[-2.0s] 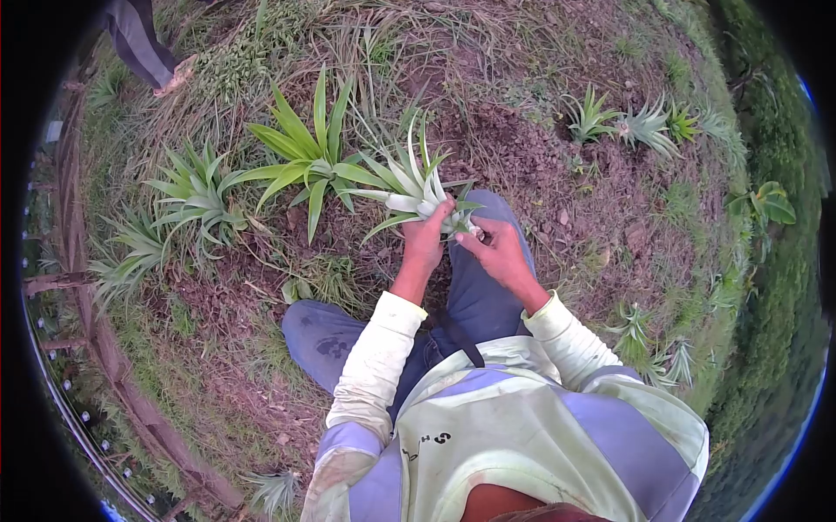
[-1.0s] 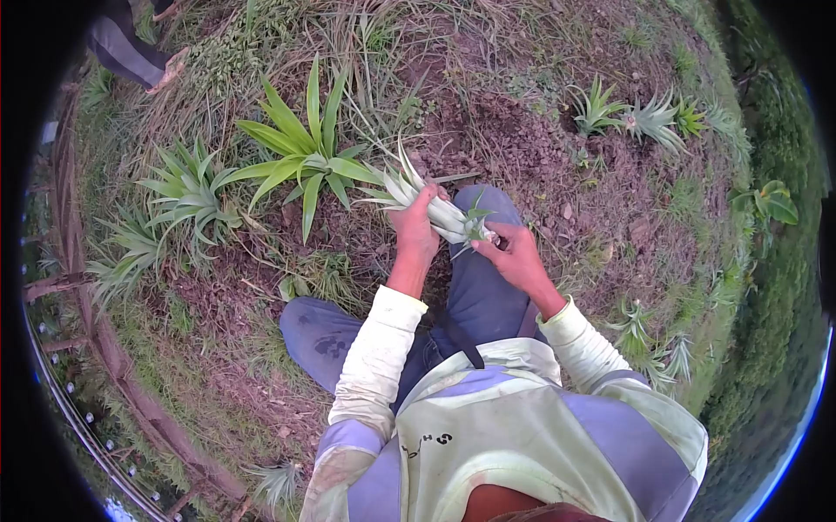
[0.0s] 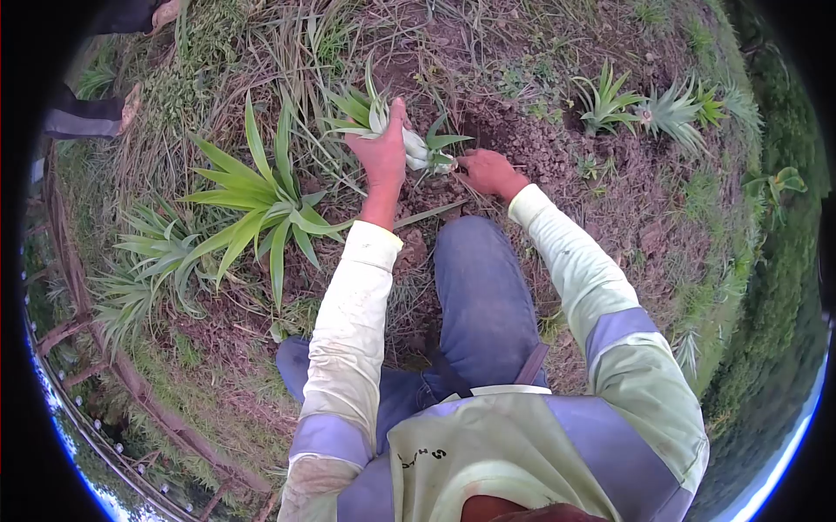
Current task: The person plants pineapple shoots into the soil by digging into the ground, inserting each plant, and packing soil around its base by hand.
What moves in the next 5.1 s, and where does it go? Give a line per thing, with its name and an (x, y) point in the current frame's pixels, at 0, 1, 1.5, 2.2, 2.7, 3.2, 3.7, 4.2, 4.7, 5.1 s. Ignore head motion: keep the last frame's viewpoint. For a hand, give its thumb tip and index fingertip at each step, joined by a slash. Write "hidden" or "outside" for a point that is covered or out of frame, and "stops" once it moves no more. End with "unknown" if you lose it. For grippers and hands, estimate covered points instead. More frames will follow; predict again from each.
small pineapple shoot with pale base: (396, 134) (460, 117) (460, 119) stops
left hand: (400, 101)/(378, 101) (479, 112)/(464, 104) (477, 114)/(465, 106) (476, 114)/(467, 108) (476, 114)/(466, 109) (476, 116)/(465, 112) (471, 114)/(459, 113) stops
right hand: (460, 176)/(461, 165) (531, 158)/(555, 138) (497, 153)/(523, 129) (492, 151)/(513, 131) (500, 156)/(520, 138) (481, 126)/(484, 124) (467, 119)/(471, 119) (482, 127)/(489, 127) (481, 121)/(488, 115) (482, 208)/(493, 176)

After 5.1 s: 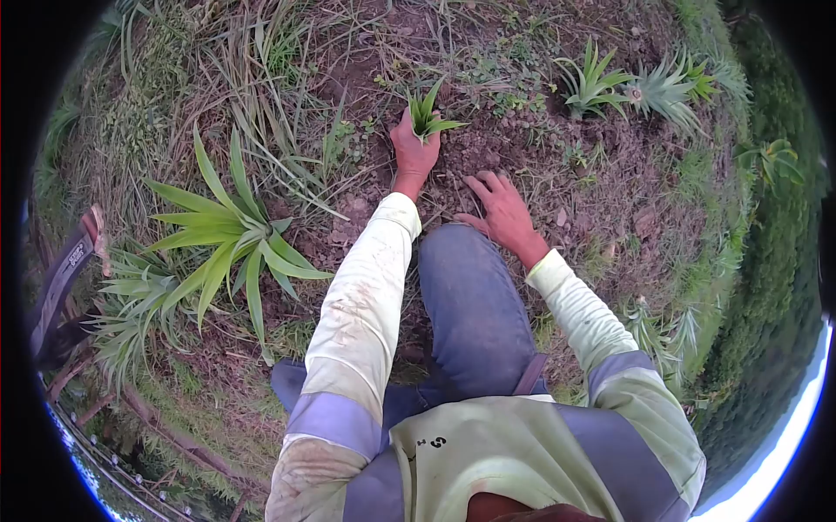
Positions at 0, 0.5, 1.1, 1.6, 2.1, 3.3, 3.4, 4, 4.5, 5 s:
left hand: (439, 113)/(427, 109) (440, 113)/(429, 110) (439, 115)/(427, 112) (439, 120)/(430, 108) (432, 126)/(426, 118) (386, 233)/(360, 199) (384, 235)/(363, 203) (398, 174)/(386, 139) (415, 179)/(402, 148) (401, 160)/(401, 147)
right hand: (462, 214)/(472, 178) (470, 169)/(474, 145) (466, 140)/(464, 126) (404, 148)/(413, 102) (405, 127)/(409, 113) stops

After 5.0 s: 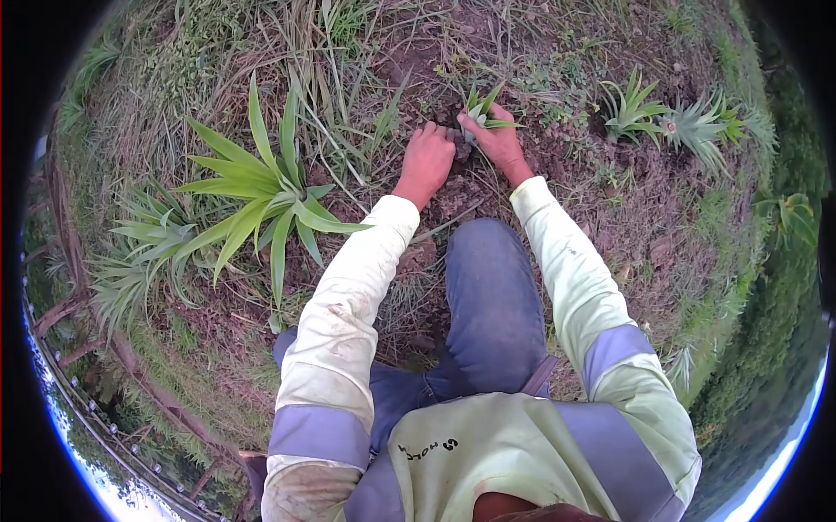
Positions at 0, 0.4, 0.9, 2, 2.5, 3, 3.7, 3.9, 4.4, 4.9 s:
left hand: (446, 149)/(448, 137) (450, 146)/(449, 143) (469, 153)/(455, 137) (456, 148)/(456, 147) (461, 175)/(456, 145) (442, 226)/(423, 197) (403, 435)/(382, 394) (400, 498)/(384, 462) outside/(534, 487) (709, 284)/(659, 272)
right hand: (460, 119)/(465, 109) (463, 115)/(467, 107) (463, 117)/(468, 106) (464, 115)/(468, 105) (499, 173)/(526, 117) (618, 339)/(635, 315) (618, 456)/(616, 441) (628, 519)/(621, 510) (672, 519)/(659, 511) (805, 386)/(790, 382)

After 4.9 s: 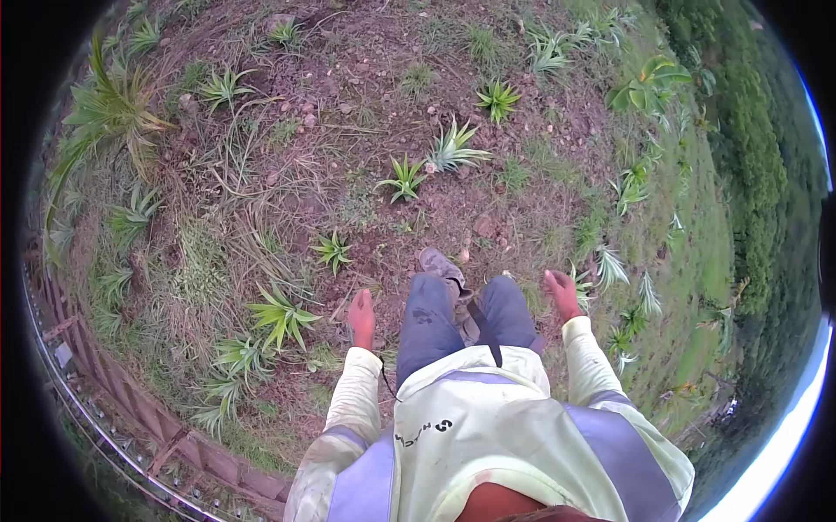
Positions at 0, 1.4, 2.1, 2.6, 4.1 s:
gray-green pineapple crown with pink base: (451, 151) (451, 151) (444, 157) (437, 115) (436, 99)
left hand: (366, 289)/(365, 290) (432, 231)/(427, 235) (408, 184)/(391, 187) (401, 193)/(391, 194) (418, 180)/(394, 194)
right hand: (547, 269)/(546, 270) (489, 141)/(490, 137) (456, 152)/(446, 145) (447, 108)/(447, 103) (414, 175)/(410, 171)

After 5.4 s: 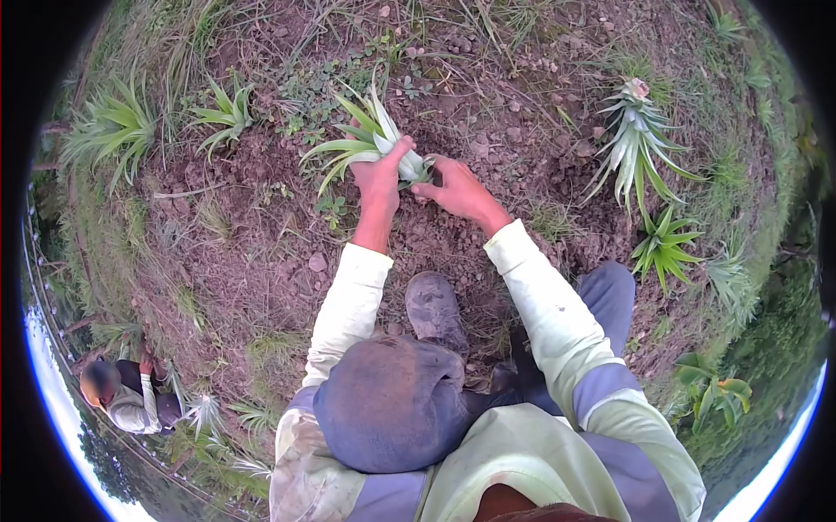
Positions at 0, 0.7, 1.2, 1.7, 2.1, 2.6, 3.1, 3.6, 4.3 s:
left hand: (409, 139)/(367, 116) (420, 133)/(404, 129) (423, 134)/(416, 127) (425, 140)/(414, 134) (425, 141)/(412, 137) stops
right hand: (415, 191)/(424, 168) (422, 157)/(430, 140) (413, 247)/(446, 193) (415, 218)/(430, 169) (414, 219)/(432, 175) (419, 152)/(431, 136) (416, 170)/(429, 154) (418, 141)/(425, 139) (425, 147)/(436, 139)

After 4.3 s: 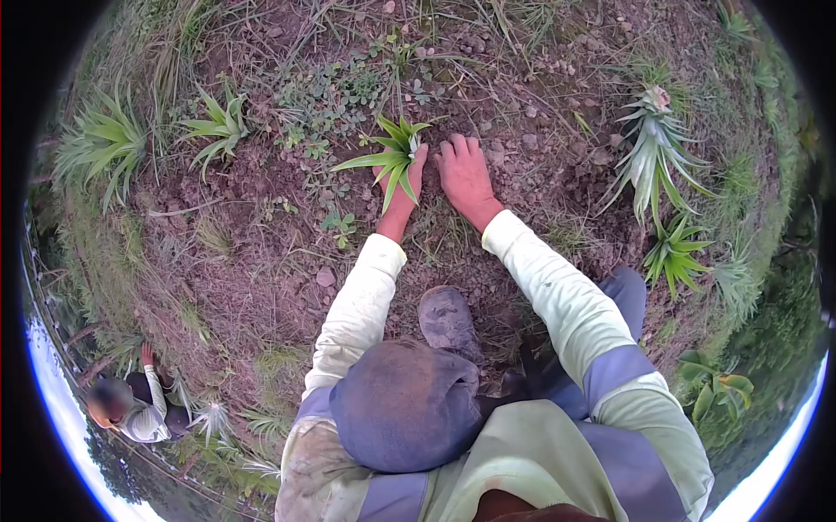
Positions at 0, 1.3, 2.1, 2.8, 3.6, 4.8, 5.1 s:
bright green pineapple shoot: (400, 153) (403, 155) (406, 153) (408, 156) (409, 156) stops
right hand: (438, 157)/(448, 148) (468, 238)/(488, 197) (435, 115)/(439, 94) (394, 123)/(405, 94) (513, 321)/(507, 282) (339, 155)/(340, 111) (448, 196)/(447, 114)

